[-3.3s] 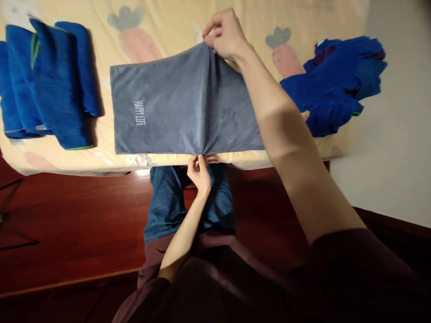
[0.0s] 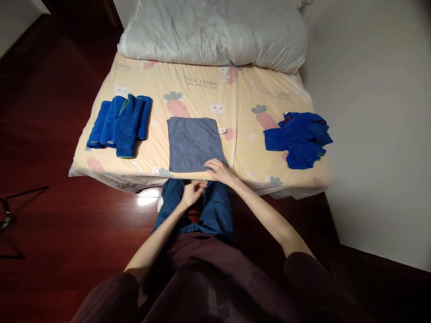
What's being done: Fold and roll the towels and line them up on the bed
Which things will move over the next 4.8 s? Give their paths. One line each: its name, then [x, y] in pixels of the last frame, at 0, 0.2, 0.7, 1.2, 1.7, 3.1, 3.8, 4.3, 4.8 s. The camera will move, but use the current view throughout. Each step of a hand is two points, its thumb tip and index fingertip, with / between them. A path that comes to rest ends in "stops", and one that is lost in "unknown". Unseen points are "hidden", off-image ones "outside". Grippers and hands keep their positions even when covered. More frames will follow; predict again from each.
grey HAPPY LIFE towel: [195, 144] [196, 145] [198, 137] [219, 156] [209, 128] [201, 146] [201, 147] [201, 145] [203, 144]
left hand: [204, 186]/[205, 185] [175, 175]/[179, 170] [164, 149]/[169, 149] [150, 110]/[142, 103] unknown
right hand: [207, 171]/[201, 168] [227, 171]/[221, 168] [236, 153]/[231, 151] [287, 142]/[290, 135] [261, 98]/[266, 95] [226, 170]/[229, 168] [221, 118]/[223, 124] [222, 120]/[224, 121] [222, 116]/[224, 120]

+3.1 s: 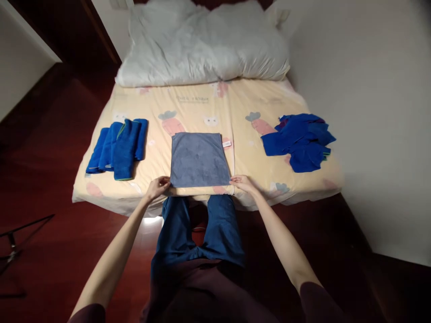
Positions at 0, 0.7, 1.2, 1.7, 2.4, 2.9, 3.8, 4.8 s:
right hand: [227, 182]/[230, 180] [217, 130]/[220, 136] [218, 132]/[221, 133] [218, 128]/[220, 132] [204, 139]/[205, 132] [201, 142]/[202, 134] [226, 166]/[228, 157] [225, 223]/[225, 213]

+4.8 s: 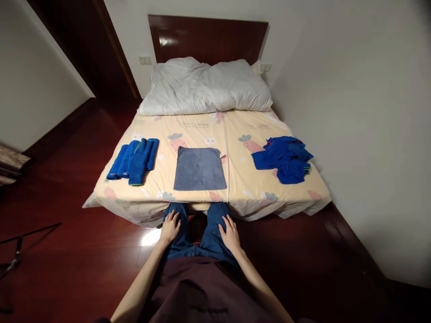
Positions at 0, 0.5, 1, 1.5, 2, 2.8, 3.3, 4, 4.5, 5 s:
left hand: [179, 220]/[179, 213] [177, 193]/[181, 187] [177, 188]/[182, 182] [178, 186]/[182, 181] [177, 184]/[181, 181] [176, 182]/[177, 183] [176, 183]/[177, 185] [176, 184]/[175, 188] [177, 184]/[175, 187] [185, 193]/[188, 185]
right hand: [220, 225]/[221, 217] [225, 197]/[220, 190] [225, 189]/[219, 182] [228, 187]/[221, 182] [226, 186]/[220, 181] [222, 182]/[225, 187] [223, 181]/[226, 189] [223, 182]/[227, 189] [220, 181]/[225, 186] [216, 188]/[215, 180]

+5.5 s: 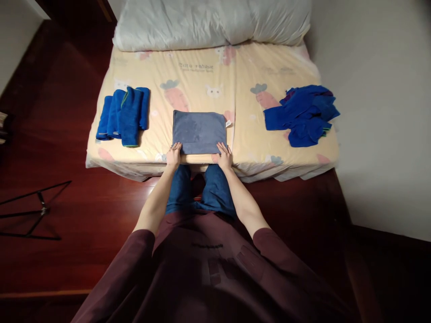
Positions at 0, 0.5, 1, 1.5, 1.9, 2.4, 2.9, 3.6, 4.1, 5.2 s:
grey HAPPY LIFE towel: [199, 133] [199, 136] [199, 142] [199, 140] [199, 141] [199, 141] [199, 142] [199, 140] [199, 139] [200, 147]
left hand: [179, 151]/[183, 143] [178, 156]/[184, 148] [173, 164]/[180, 154] [174, 153]/[173, 156] [173, 149]/[170, 155] [173, 151]/[173, 155] [177, 156]/[180, 154] [181, 162]/[182, 150] [179, 156]/[181, 149] [165, 157]/[168, 158]
right hand: [220, 153]/[216, 143] [221, 157]/[216, 147] [225, 164]/[218, 155] [225, 154]/[224, 153] [223, 148]/[227, 154] [221, 149]/[224, 153] [224, 154]/[221, 149] [220, 159]/[219, 149] [223, 157]/[219, 147] [224, 151]/[226, 152]

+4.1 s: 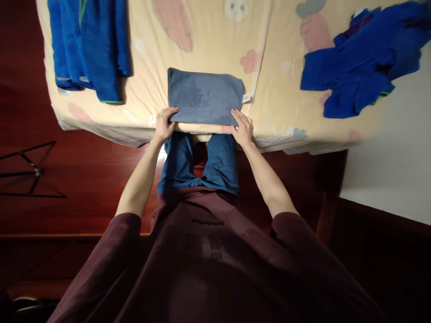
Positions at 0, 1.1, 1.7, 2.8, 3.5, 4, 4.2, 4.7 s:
grey HAPPY LIFE towel: [205, 98] [205, 109] [206, 109] [205, 112] [205, 109] [204, 117] stops
left hand: [176, 121]/[179, 110] [159, 121]/[162, 123] [178, 117]/[173, 114] [167, 114]/[164, 106] [180, 124]/[184, 106] [172, 129]/[180, 119] [173, 122]/[174, 116] [171, 110]/[168, 111]
right hand: [233, 126]/[230, 110] [236, 117]/[238, 120] [238, 114]/[239, 118] [240, 117]/[244, 110] [231, 129]/[227, 112] [239, 133]/[230, 121] [236, 128]/[233, 118] [236, 114]/[235, 117]

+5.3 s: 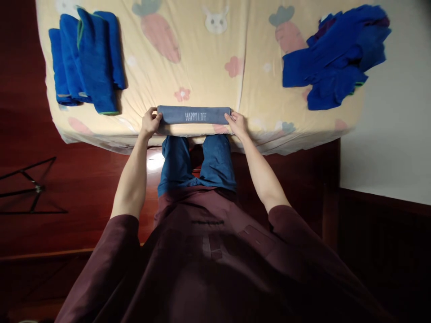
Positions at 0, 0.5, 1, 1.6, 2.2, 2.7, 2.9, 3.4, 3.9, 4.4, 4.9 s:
grey HAPPY LIFE towel: [195, 115] [193, 113] [189, 116] [190, 115] [192, 111] [193, 111] [193, 107] [167, 72] [86, 53] [95, 52] [100, 55]
left hand: [162, 111]/[159, 111] [181, 108]/[177, 93] [176, 113]/[173, 100] [175, 116]/[174, 99] [173, 114]/[174, 101] [174, 114]/[175, 105] [175, 113]/[179, 103] [159, 98]/[157, 93] [132, 99]/[118, 84] [129, 96]/[121, 85] [129, 90]/[121, 80]
right hand: [223, 111]/[231, 119] [209, 103]/[209, 89] [203, 110]/[204, 98] [200, 110]/[201, 98] [210, 119]/[210, 121] unknown

